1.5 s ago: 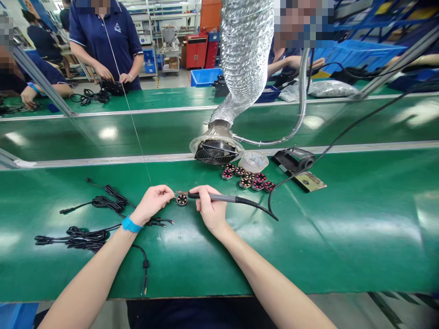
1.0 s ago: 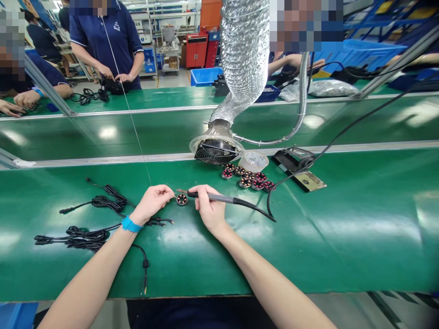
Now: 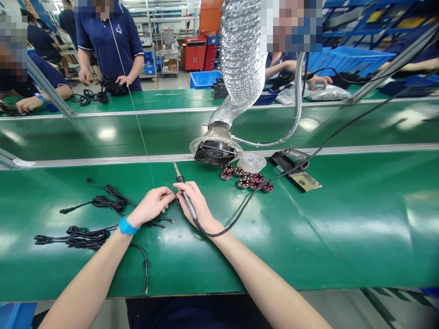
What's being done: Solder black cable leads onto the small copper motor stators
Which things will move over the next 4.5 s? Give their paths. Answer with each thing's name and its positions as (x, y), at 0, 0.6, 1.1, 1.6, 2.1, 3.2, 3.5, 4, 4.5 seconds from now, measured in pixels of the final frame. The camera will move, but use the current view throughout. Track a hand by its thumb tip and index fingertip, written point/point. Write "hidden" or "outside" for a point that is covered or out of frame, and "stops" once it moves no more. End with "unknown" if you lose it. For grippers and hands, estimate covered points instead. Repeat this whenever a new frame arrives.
gray soldering iron: (188, 200) (201, 201) (211, 201) (211, 200) (212, 198) (214, 197) (204, 201) (185, 202) (187, 202)
right hand: (181, 195)/(173, 185) (188, 190)/(183, 183) (196, 194)/(189, 198) (195, 194)/(188, 198) (196, 193)/(190, 198) (200, 190)/(193, 195) (191, 191)/(185, 188) (178, 198)/(170, 187) (181, 201)/(174, 189)

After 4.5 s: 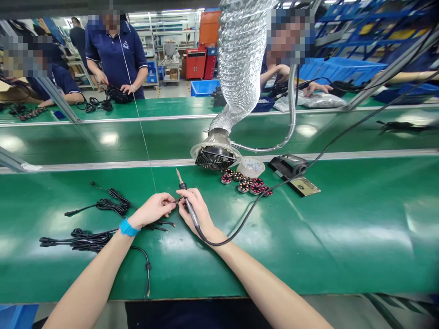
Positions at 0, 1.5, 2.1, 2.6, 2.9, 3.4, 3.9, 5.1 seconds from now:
gray soldering iron: (189, 206) (197, 205) (211, 208) (213, 206) (214, 205) (212, 205) (211, 204) (192, 200)
thin silver solder wire: (140, 123) (139, 125) (140, 127) (140, 127) (141, 127) (140, 127) (141, 127) (136, 105)
right hand: (183, 205)/(176, 193) (187, 200)/(183, 190) (197, 200)/(191, 205) (199, 199)/(193, 203) (201, 197)/(194, 203) (198, 199)/(193, 204) (197, 196)/(192, 197) (184, 204)/(181, 188)

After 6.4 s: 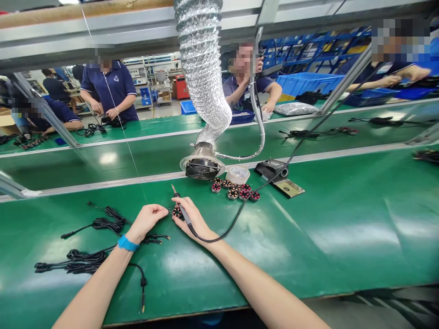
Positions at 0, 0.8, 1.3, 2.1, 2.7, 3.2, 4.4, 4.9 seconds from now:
thin silver solder wire: (124, 133) (124, 135) (123, 135) (122, 134) (126, 139) (126, 141) (123, 133) (125, 137)

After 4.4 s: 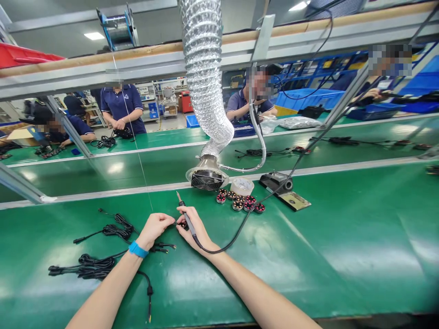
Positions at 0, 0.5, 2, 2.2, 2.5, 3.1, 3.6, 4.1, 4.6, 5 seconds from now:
gray soldering iron: (189, 222) (186, 223) (283, 219) (272, 214) (261, 217) (241, 211) (217, 229) (189, 221) stops
small copper motor stator: (184, 225) (182, 222) (171, 194) stops
small copper motor stator: hidden hidden hidden hidden hidden (235, 203) (209, 225) (181, 219) stops
bundled black cable: (123, 222) (122, 223) hidden hidden (121, 223) (117, 209) stops
thin silver solder wire: (136, 144) (138, 148) hidden hidden (121, 143) (136, 151) (149, 158) (142, 149) (138, 150) (139, 153)
right hand: (181, 225)/(177, 209) (181, 224)/(175, 210) (270, 205)/(262, 199) (268, 200)/(260, 193) (250, 207)/(246, 201) (237, 208)/(233, 194) (210, 227)/(204, 215) (180, 226)/(179, 210) stops

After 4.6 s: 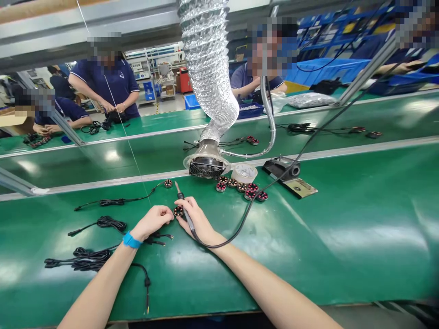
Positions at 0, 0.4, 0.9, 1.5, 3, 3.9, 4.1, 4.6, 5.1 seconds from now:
thin silver solder wire: (127, 137) (128, 140) (134, 141) (136, 141) (147, 143) (133, 137) (134, 143) (142, 138) (133, 139)
left hand: (174, 216)/(173, 220) (172, 210)/(174, 210) (174, 211)/(174, 215) (175, 209)/(174, 213) (168, 236)/(165, 234) (173, 211)/(172, 216) (174, 219)/(170, 224) stops

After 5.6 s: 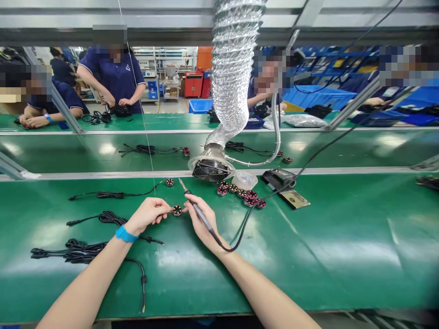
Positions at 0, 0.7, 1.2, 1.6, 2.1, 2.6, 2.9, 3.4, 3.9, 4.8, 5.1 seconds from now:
gray soldering iron: (198, 211) (205, 210) (202, 210) (206, 209) (204, 209) (203, 208) (205, 207) (205, 207) (190, 207) (180, 208) (183, 208)
right hand: (189, 205)/(185, 198) (192, 203)/(187, 206) (189, 204)/(184, 207) (193, 202)/(188, 205) (190, 203)/(186, 205) (189, 203)/(185, 205) (191, 201)/(187, 204) (192, 201)/(187, 204) (182, 204)/(177, 194) (175, 203)/(167, 195) (177, 206)/(170, 196)

